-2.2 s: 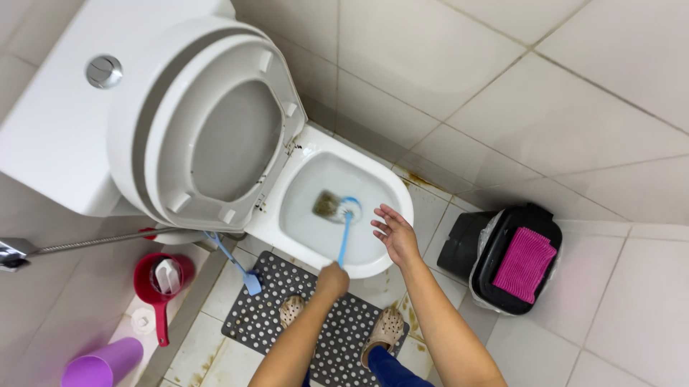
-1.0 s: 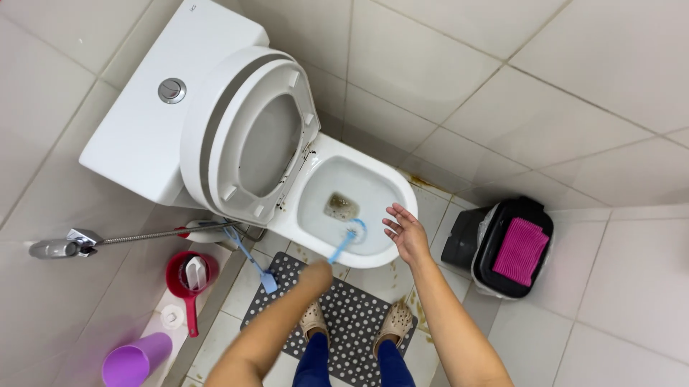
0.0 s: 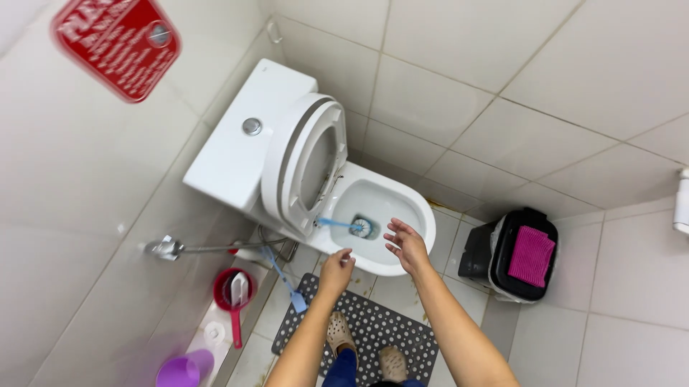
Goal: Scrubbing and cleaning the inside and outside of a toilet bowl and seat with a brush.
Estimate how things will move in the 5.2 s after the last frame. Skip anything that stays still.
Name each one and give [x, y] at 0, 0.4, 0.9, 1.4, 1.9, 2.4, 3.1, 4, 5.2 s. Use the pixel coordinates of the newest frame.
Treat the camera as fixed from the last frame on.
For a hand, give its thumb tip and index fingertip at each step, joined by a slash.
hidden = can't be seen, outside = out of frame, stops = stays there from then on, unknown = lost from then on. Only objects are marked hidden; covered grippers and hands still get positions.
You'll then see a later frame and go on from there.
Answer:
left hand: [353, 261]/[350, 251] [317, 329]/[312, 310] outside outside outside outside outside outside outside
right hand: [396, 238]/[392, 222] [364, 284]/[355, 265] outside outside outside outside outside outside outside

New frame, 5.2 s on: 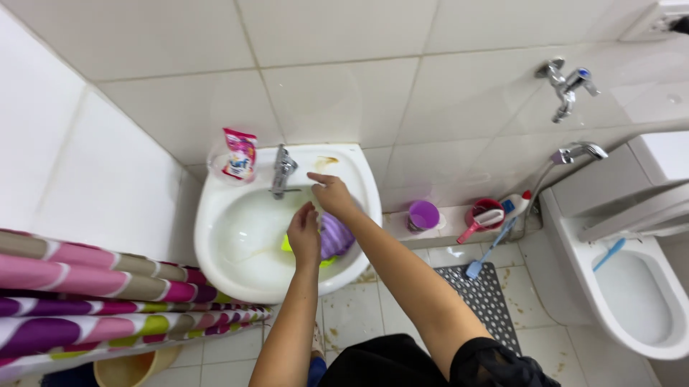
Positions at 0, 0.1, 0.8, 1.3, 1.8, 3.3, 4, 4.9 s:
red plastic water dipper: [482, 217] [482, 217] [482, 217] [493, 229] [478, 231] [311, 260] [267, 225] [249, 214]
white scrub brush with dark bristles: [489, 217] [489, 217] [489, 217] [489, 217] [489, 217] [362, 224] [328, 179] [306, 170]
neon green cloth: [289, 244] [289, 244] [289, 244] [289, 244] [289, 244] [289, 244] [289, 244] [305, 250]
left hand: [311, 209]/[311, 202] [332, 206]/[333, 198] [518, 251]/[517, 250] [491, 247]/[485, 244] [468, 252]/[462, 248] [305, 305]/[300, 290] [264, 258]/[263, 248] [250, 258]/[254, 244]
right hand: [315, 186]/[309, 173] [343, 187]/[338, 172] [523, 256]/[519, 252] [502, 258]/[501, 255] [492, 259]/[491, 256] [378, 222]/[385, 218] [346, 184]/[352, 179] [313, 251]/[314, 231]

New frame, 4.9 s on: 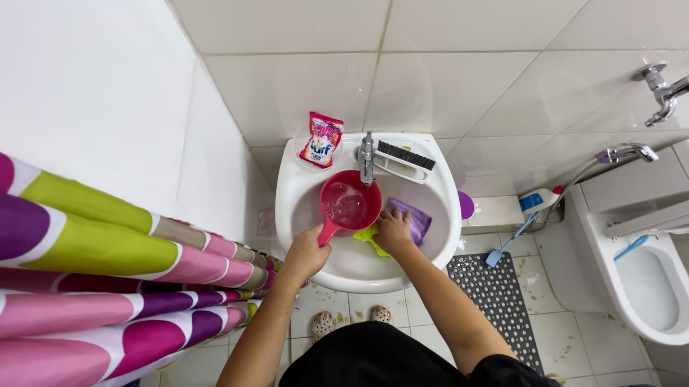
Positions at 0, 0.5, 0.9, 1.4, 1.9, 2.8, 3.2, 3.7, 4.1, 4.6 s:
red plastic water dipper: [348, 203] [362, 212] [367, 218] stops
pink Surf detergent packet: [322, 140] [322, 140] [326, 134] [372, 170] [363, 187] [365, 195] [365, 191] [368, 184] stops
neon green cloth: [370, 238] [389, 243] stops
left hand: [327, 244]/[327, 230] [346, 234]/[339, 222] [324, 132]/[316, 134] [366, 171]/[354, 166] [357, 191]/[327, 171] [364, 204]/[349, 191] [363, 199]/[354, 187] stops
right hand: [370, 238]/[370, 217] [400, 223]/[397, 220] [387, 219]/[391, 215] [377, 153]/[379, 154] [395, 184]/[391, 173] [375, 195]/[373, 189] [372, 198]/[372, 192] [372, 197]/[369, 191] [375, 202]/[371, 193] [374, 203]/[375, 193]

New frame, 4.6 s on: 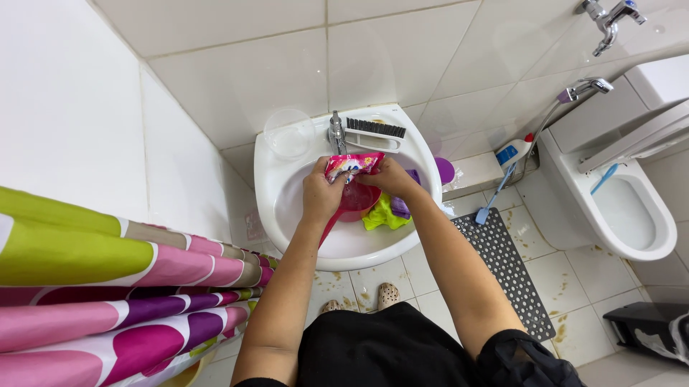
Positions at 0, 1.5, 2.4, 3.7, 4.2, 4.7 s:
pink Surf detergent packet: [353, 166] [353, 164] [319, 156] [289, 122] stops
left hand: [347, 172]/[338, 163] [362, 172]/[350, 163] [319, 162]/[309, 153] [343, 172]/[345, 175] [332, 178]/[330, 170] [348, 176]/[352, 169]
right hand: [359, 180]/[357, 171] [370, 168]/[363, 160] [322, 140]/[317, 138] [350, 185]/[352, 183] [338, 179]/[341, 175] [391, 160]/[390, 152]

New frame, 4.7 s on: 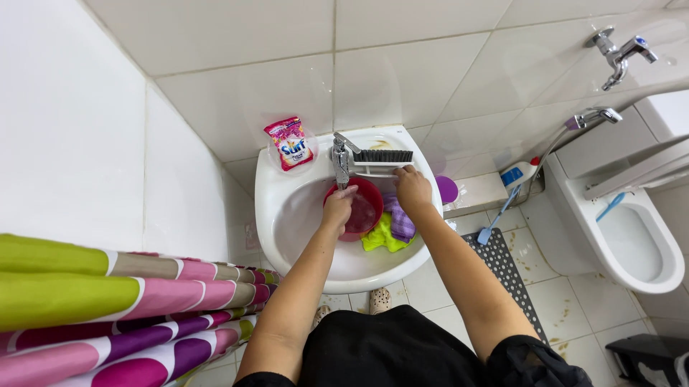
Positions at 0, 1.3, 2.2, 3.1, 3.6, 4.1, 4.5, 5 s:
red plastic water dipper: [358, 213] [358, 213] [358, 213] [358, 213] [369, 212] [463, 247] [619, 311] outside
white scrub brush with dark bristles: [382, 162] [321, 204] [330, 211] [360, 214] [373, 197] [456, 226] [611, 283] outside
left hand: [351, 195]/[356, 188] [321, 215]/[310, 203] [330, 216]/[321, 202] [363, 204]/[364, 202] [373, 194]/[380, 182] [448, 233]/[461, 220] [621, 297]/[622, 285] outside
right hand: [396, 182]/[394, 174] [370, 164]/[368, 160] [368, 144]/[370, 144] [347, 245]/[337, 242] [349, 232]/[355, 237] [444, 285]/[450, 290] [576, 333]/[579, 341] [681, 346]/[678, 351]

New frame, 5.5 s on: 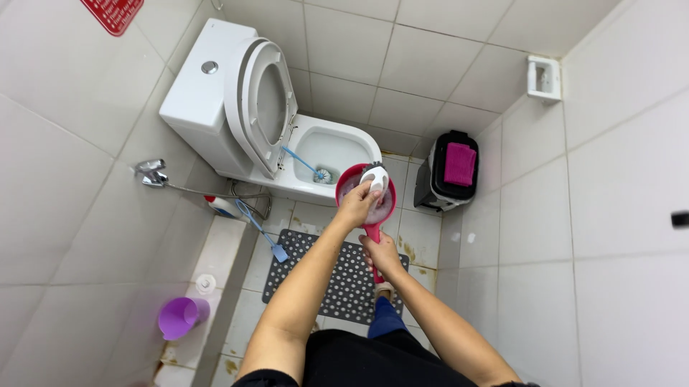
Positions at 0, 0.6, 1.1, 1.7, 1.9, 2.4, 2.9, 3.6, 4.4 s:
red plastic water dipper: [367, 201] [392, 146] [382, 129] [380, 147] [386, 152] [376, 170] [354, 172] [384, 169] [410, 152]
white scrub brush with dark bristles: [374, 183] [393, 128] [365, 131] [345, 165] [328, 176] [313, 179] [310, 182] [324, 176] [378, 148]
left hand: [379, 192]/[380, 191] [398, 141]/[394, 130] [379, 127]/[378, 126] [343, 159]/[339, 157] [333, 177]/[328, 173] [318, 181]/[311, 176] [316, 185]/[310, 179] [326, 178]/[321, 173] [378, 150]/[373, 145]
right hand: [360, 237]/[365, 241] [393, 182]/[397, 185] [376, 161]/[379, 164] [373, 170]/[374, 175] [378, 175]/[379, 179] [370, 195]/[373, 200] [349, 197]/[352, 203] [380, 194]/[382, 199] [406, 177]/[409, 182]

